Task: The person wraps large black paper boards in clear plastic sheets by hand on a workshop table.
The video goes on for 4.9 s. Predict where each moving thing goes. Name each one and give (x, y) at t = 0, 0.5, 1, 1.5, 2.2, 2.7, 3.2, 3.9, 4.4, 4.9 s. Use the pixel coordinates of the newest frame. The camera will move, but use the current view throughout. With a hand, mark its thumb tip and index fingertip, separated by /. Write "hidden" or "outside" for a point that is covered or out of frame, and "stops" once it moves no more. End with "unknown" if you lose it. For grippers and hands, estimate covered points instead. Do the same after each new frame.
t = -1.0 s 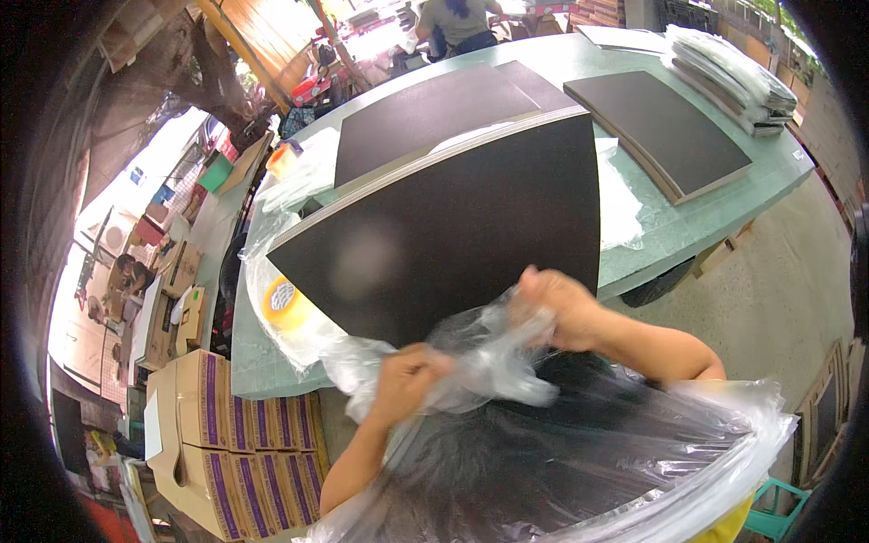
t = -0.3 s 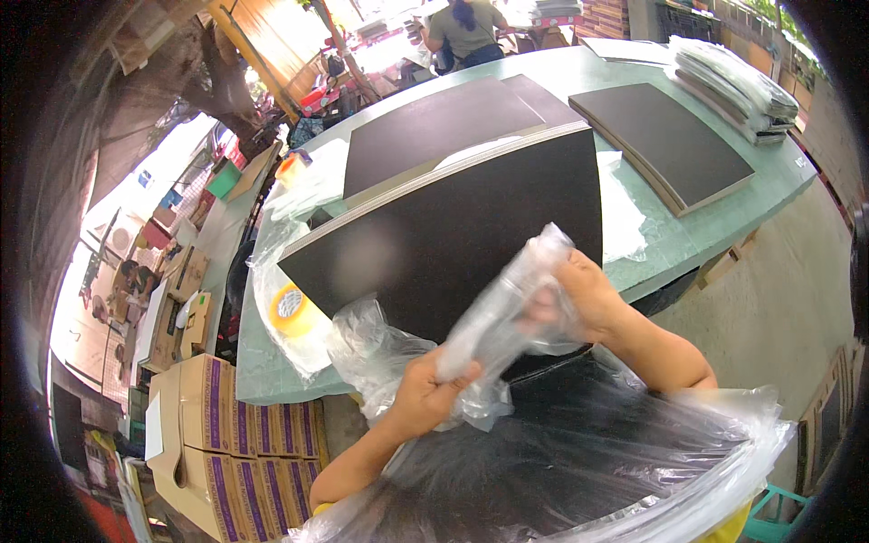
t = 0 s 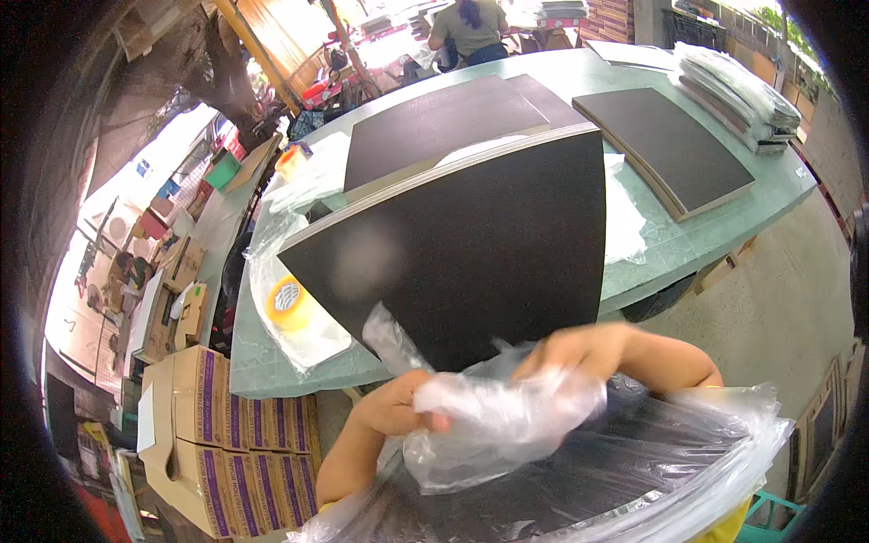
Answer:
clear plastic sleeve: (489, 414) (473, 400) (476, 366) (424, 253) (465, 282) (503, 365) (517, 414) (528, 449) stops
large black board with white back: (466, 250) (466, 250) (466, 250) (451, 288) (476, 322) (503, 369) (517, 415) (528, 452) (527, 462) (532, 461)
left hand: (450, 425)/(460, 411) (364, 376)/(359, 371) (373, 390)/(361, 385) (274, 301)/(262, 283) (274, 323)/(264, 286) (373, 425)/(375, 417) (439, 414)/(436, 413) (443, 409)/(446, 404) (485, 432)/(493, 422) (516, 372)/(515, 340)
right hand: (564, 427)/(547, 439) (635, 477)/(620, 484) (624, 360)/(616, 354) (607, 171)/(567, 135) (683, 217)/(654, 189) (633, 333)/(622, 330) (588, 359)/(586, 355) (578, 374)/(576, 369) (564, 417)/(547, 406) (474, 395)/(461, 362)

